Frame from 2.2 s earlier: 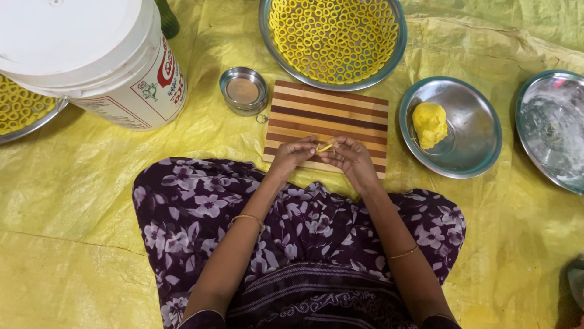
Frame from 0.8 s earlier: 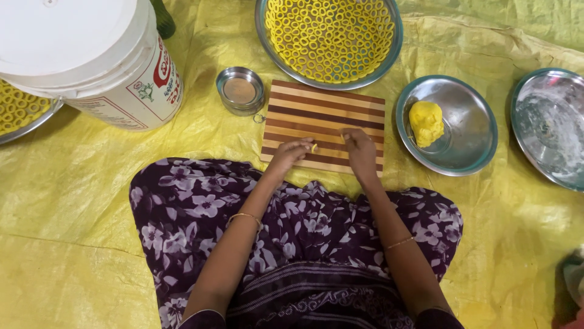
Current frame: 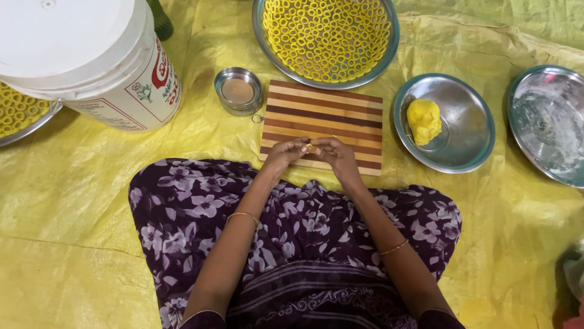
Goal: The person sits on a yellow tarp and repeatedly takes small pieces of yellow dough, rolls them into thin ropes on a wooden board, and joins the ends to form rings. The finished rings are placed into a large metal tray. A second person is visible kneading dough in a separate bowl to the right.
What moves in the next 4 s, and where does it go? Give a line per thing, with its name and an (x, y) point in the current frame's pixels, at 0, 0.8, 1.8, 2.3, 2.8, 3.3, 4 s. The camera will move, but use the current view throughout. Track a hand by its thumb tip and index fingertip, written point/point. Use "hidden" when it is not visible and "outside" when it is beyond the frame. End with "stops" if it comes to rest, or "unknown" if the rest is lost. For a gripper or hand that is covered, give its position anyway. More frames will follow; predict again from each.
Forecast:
yellow dough ring: (309, 146) (311, 149) (313, 137) (328, 75) (322, 78) hidden hidden
left hand: (305, 152)/(309, 150) (305, 144)/(308, 141) (302, 137)/(303, 139) (290, 129)/(295, 130) (289, 127)/(295, 129) (289, 127)/(295, 128) (290, 139)/(294, 137)
right hand: (317, 152)/(314, 145) (316, 151)/(315, 143) (319, 140)/(318, 132) (331, 74)/(326, 70) (328, 80)/(317, 77) (333, 79)/(326, 77) (341, 149)/(345, 148)

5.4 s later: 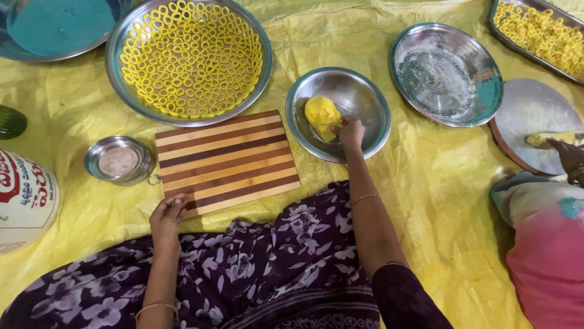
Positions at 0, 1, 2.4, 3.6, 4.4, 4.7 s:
left hand: (179, 198)/(182, 196) (178, 199)/(182, 197) (175, 200)/(179, 198) (174, 213)/(146, 187) (177, 215)/(152, 187) (179, 214)/(152, 188)
right hand: (332, 128)/(343, 119) (339, 133)/(346, 125) (329, 131)/(328, 131) (214, 185)/(213, 161) (215, 152)/(218, 127) (210, 172)/(216, 146)

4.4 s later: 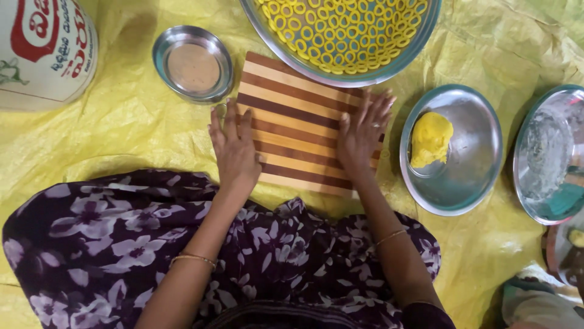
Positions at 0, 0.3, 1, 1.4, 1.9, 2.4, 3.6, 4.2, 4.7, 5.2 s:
long yellow dough rope: hidden hidden (354, 149) hidden hidden hidden (341, 141) (344, 151) (346, 159) (353, 161)
left hand: (255, 155)/(246, 110) (258, 154)/(245, 111) (257, 157)/(246, 113) (257, 157)/(246, 113) (256, 159)/(245, 115) (257, 158)/(248, 116) outside (273, 138)/(277, 123) stops
right hand: (337, 113)/(362, 87) (312, 126)/(335, 100) (367, 108)/(398, 86) (315, 128)/(336, 102) (288, 145)/(305, 115) (339, 116)/(366, 93) (352, 119)/(376, 102) (336, 125)/(364, 105) (297, 159)/(328, 136) (301, 146)/(334, 121)

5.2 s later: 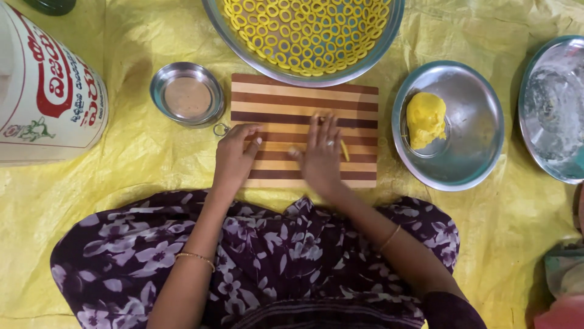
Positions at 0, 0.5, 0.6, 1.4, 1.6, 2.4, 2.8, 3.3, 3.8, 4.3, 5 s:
long yellow dough rope: (343, 148) (342, 146) (333, 146) (348, 120) (351, 123) (336, 115) (337, 118) (337, 121) (317, 164) (327, 110) (331, 114)
left hand: (259, 139)/(259, 127) (261, 139)/(261, 127) (260, 139)/(262, 126) (261, 140)/(261, 129) (261, 142)/(260, 130) (251, 157)/(245, 111) (245, 156)/(246, 113) (250, 159)/(244, 117) stops
right hand: (290, 144)/(317, 115) (285, 149)/(309, 116) (281, 153)/(303, 119) (354, 94)/(377, 67) (356, 86)/(381, 59) (342, 92)/(372, 72) (312, 121)/(334, 91) (341, 98)/(365, 73) (271, 155)/(289, 122) (329, 107)/(351, 83) (331, 109)/(343, 78)

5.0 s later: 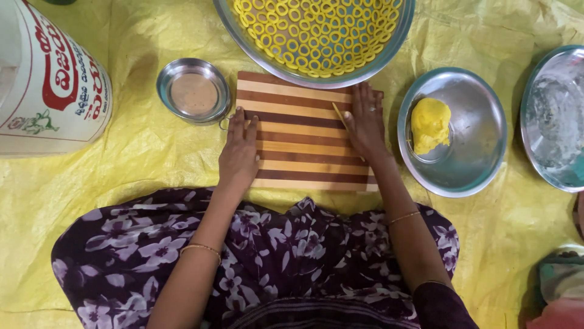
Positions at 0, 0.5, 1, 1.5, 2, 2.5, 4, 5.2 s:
long yellow dough rope: (341, 117) (344, 121) (347, 126) (350, 130) (341, 121) (332, 112) (348, 115) (318, 146)
right hand: (341, 111)/(355, 80) (299, 141)/(307, 106) (298, 149)/(308, 113) (347, 112)/(360, 84) (289, 152)/(299, 116) (330, 125)/(344, 96) (351, 111)/(369, 84) (282, 157)/(297, 124)

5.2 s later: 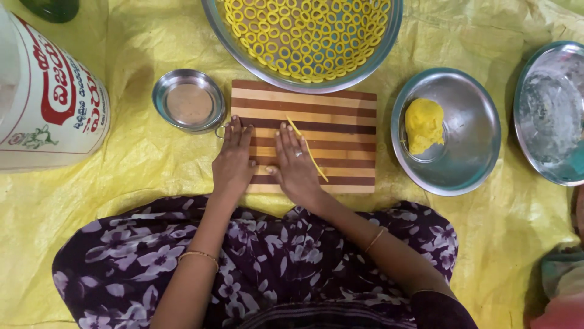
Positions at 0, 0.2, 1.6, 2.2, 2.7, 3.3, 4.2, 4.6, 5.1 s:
long yellow dough rope: (308, 149) (312, 118) (314, 179) (312, 117) (305, 153) (300, 139) (338, 171) (336, 169) (327, 167)
left hand: (251, 163)/(248, 126) (251, 162)/(247, 126) (250, 163)/(247, 127) (252, 164)/(248, 127) (265, 166)/(255, 147) (284, 193)/(279, 172) (314, 170)/(322, 169) (317, 186)/(318, 178) (311, 176)/(313, 168)
right hand: (272, 162)/(284, 128) (322, 122)/(337, 96) (264, 167)/(273, 132) (308, 132)/(324, 102) (332, 152)/(338, 139) (307, 144)/(312, 142) (353, 181)/(345, 172) (349, 181)/(346, 172) (341, 178)/(339, 169)

